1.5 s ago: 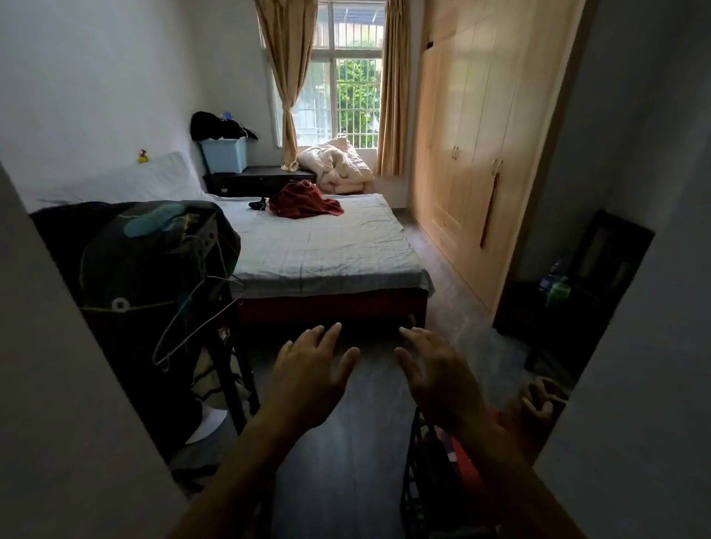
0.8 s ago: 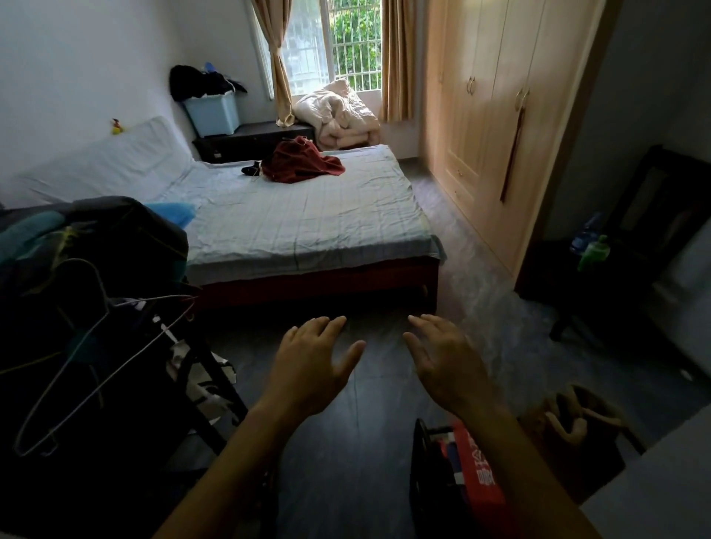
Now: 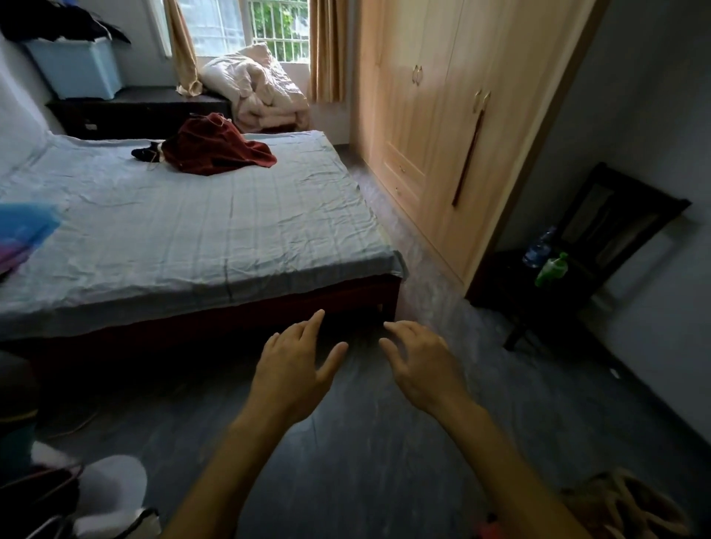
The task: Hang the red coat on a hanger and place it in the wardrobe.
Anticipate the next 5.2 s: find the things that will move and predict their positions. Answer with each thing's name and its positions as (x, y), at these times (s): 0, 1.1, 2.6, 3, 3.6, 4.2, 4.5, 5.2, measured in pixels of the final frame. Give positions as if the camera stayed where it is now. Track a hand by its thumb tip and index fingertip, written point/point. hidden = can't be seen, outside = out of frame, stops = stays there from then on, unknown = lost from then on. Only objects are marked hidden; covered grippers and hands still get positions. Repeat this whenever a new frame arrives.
left hand: (344, 341)/(321, 305) (445, 179)/(437, 179) (439, 115)/(428, 122) (410, 99)/(400, 103) (392, 88)/(385, 90) (368, 81)/(361, 88) (358, 75)/(352, 81) (340, 66)/(334, 71)
right hand: (383, 337)/(387, 321) (467, 183)/(473, 179) (446, 122)/(444, 123) (416, 102)/(414, 106) (398, 89)/(396, 91) (376, 86)/(374, 87) (365, 80)/(364, 83) (345, 70)/(344, 71)

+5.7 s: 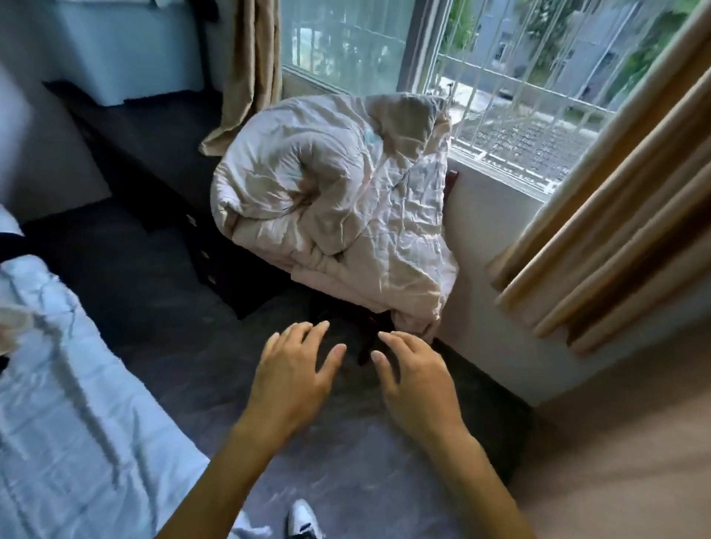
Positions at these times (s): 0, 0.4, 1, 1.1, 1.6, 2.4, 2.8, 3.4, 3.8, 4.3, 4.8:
left hand: (341, 345)/(325, 321) (259, 249)/(249, 249) (174, 176)/(153, 190) (157, 176)/(137, 192) (6, 180)/outside outside outside outside outside outside outside
right hand: (375, 351)/(381, 331) (289, 254)/(291, 243) (195, 168)/(188, 166) (177, 166)/(169, 165) (43, 171)/(34, 172) outside outside outside outside outside outside

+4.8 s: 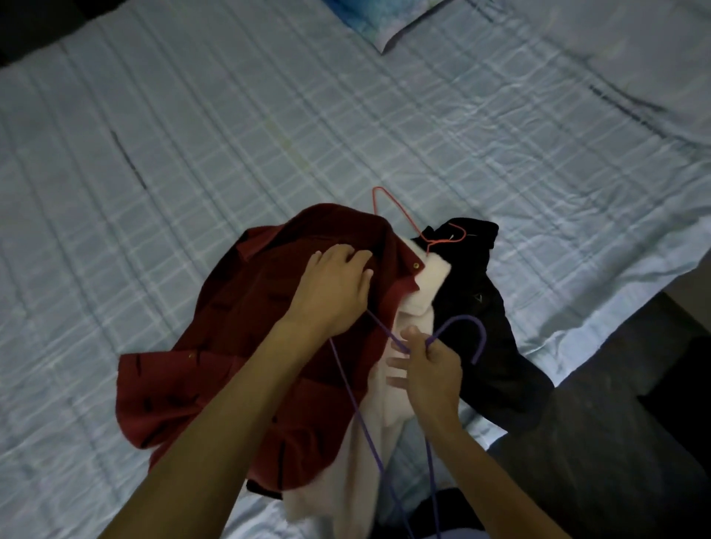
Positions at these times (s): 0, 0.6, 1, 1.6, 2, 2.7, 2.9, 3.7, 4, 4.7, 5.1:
red coat with black dashes: (272, 333) (272, 333) (277, 338) (268, 359) (213, 296) (236, 314) (245, 315) (273, 320) (283, 339) (254, 323) (246, 326)
purple wire hanger: (389, 378) (383, 377) (385, 382) (400, 292) (307, 108) (338, 316) (367, 323) (423, 341) (390, 331) (339, 267) (284, 238)
left hand: (367, 268)/(367, 247) (375, 294)/(390, 293) (385, 302)/(387, 301) (249, 241)/(245, 242) unknown
right hand: (412, 333)/(398, 340) (401, 343)/(399, 334) (394, 347)/(391, 346) (372, 263)/(369, 251) outside (245, 371)/(239, 359) (320, 395)/(307, 378) (428, 362)/(418, 371) (374, 324)/(363, 325) (276, 270)/(281, 189) (355, 363)/(323, 354)

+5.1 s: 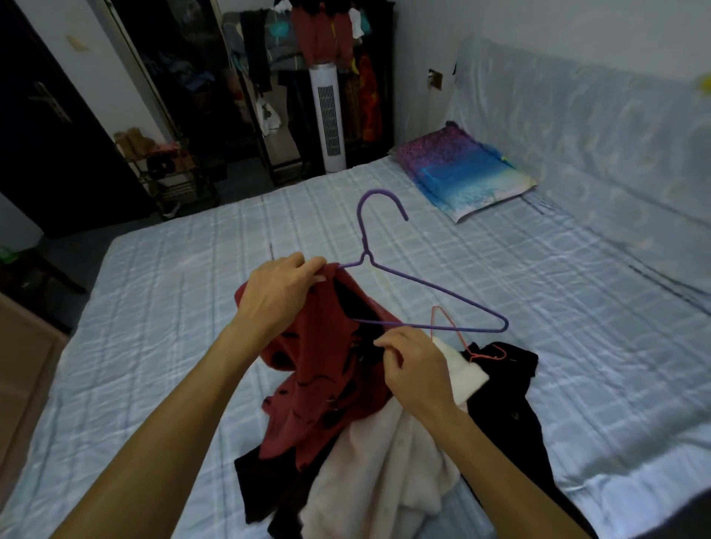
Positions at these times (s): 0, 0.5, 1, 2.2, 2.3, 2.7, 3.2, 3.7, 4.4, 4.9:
red coat with black dashes: (322, 361) (318, 367) (297, 372) (182, 356) (189, 354) (188, 340) (178, 303) (216, 338) (202, 313) (207, 321)
purple wire hanger: (369, 291) (337, 295) (308, 298) (155, 268) (159, 270) (158, 219) (128, 201) (158, 232) (155, 197) (157, 181)
left hand: (318, 274)/(317, 264) (285, 285)/(283, 277) (255, 296)/(254, 289) (48, 315)/(46, 285) (65, 315)/(64, 279) (44, 261)/(35, 227) outside (52, 283)/(48, 245) (34, 227)/(28, 209) (20, 186)/(16, 178)
right hand: (392, 344)/(377, 338) (371, 346)/(390, 329) (380, 362)/(383, 330) (276, 150)/(289, 165) (248, 148)/(267, 168) (194, 206)/(218, 226) (265, 134)/(260, 102) (306, 131)/(304, 134) (252, 121)/(256, 110) (256, 129)/(248, 130)

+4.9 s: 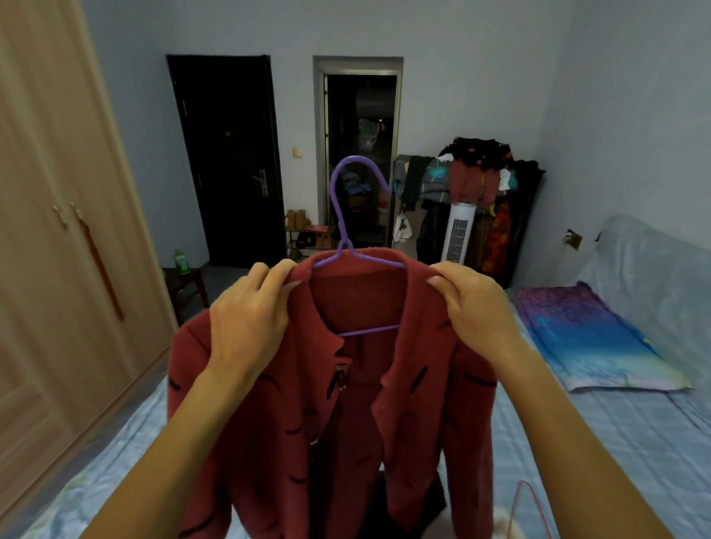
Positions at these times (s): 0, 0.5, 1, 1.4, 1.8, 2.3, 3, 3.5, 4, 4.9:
red coat with black dashes: (344, 400) (397, 435) (439, 537) outside outside outside outside outside outside outside
purple wire hanger: (353, 287) (380, 299) (421, 316) (426, 434) (439, 494) (444, 475) (441, 508) stops
left hand: (293, 273)/(288, 265) (333, 289)/(332, 268) (333, 308)/(333, 268) (221, 455)/(239, 360) (374, 488)/(377, 452) (422, 447)/(421, 440) outside outside outside outside
right hand: (431, 274)/(423, 271) (496, 281)/(492, 279) (637, 317)/(606, 298) outside outside/(568, 513) (506, 478)/(505, 483) outside outside outside outside

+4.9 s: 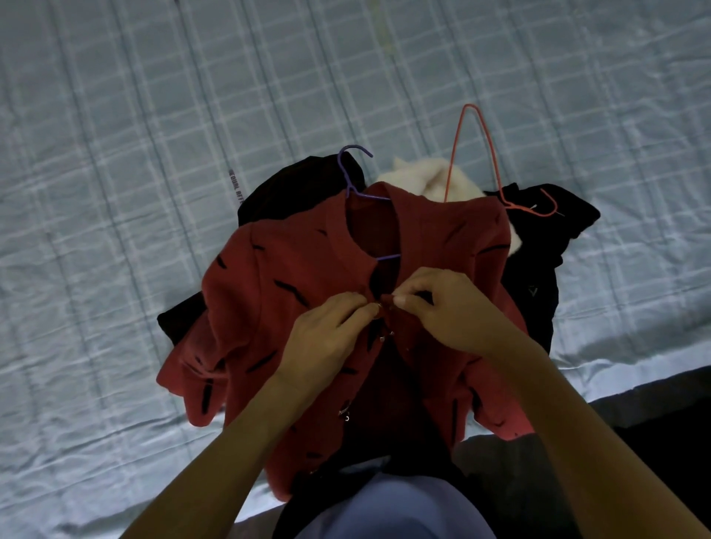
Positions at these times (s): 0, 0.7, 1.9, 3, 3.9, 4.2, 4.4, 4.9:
red coat with black dashes: (355, 333) (358, 333) (360, 327) (363, 333) (344, 321) (344, 307) (340, 300) (304, 338)
purple wire hanger: (362, 214) (362, 214) (362, 214) (362, 214) (350, 200) (352, 198) (349, 196) (311, 157)
left hand: (366, 310)/(374, 301) (371, 306)/(379, 297) (373, 300)/(380, 281) (377, 291)/(386, 282) (321, 214)/(317, 197) (321, 203)/(315, 190) (319, 194)/(312, 190) (223, 178)/(220, 169)
right hand: (395, 293)/(388, 298) (396, 287)/(390, 289) (399, 278)/(388, 280) (400, 281)/(389, 281) (363, 200)/(366, 201) (350, 192)/(361, 196) (344, 182)/(354, 200) (283, 146)/(287, 157)

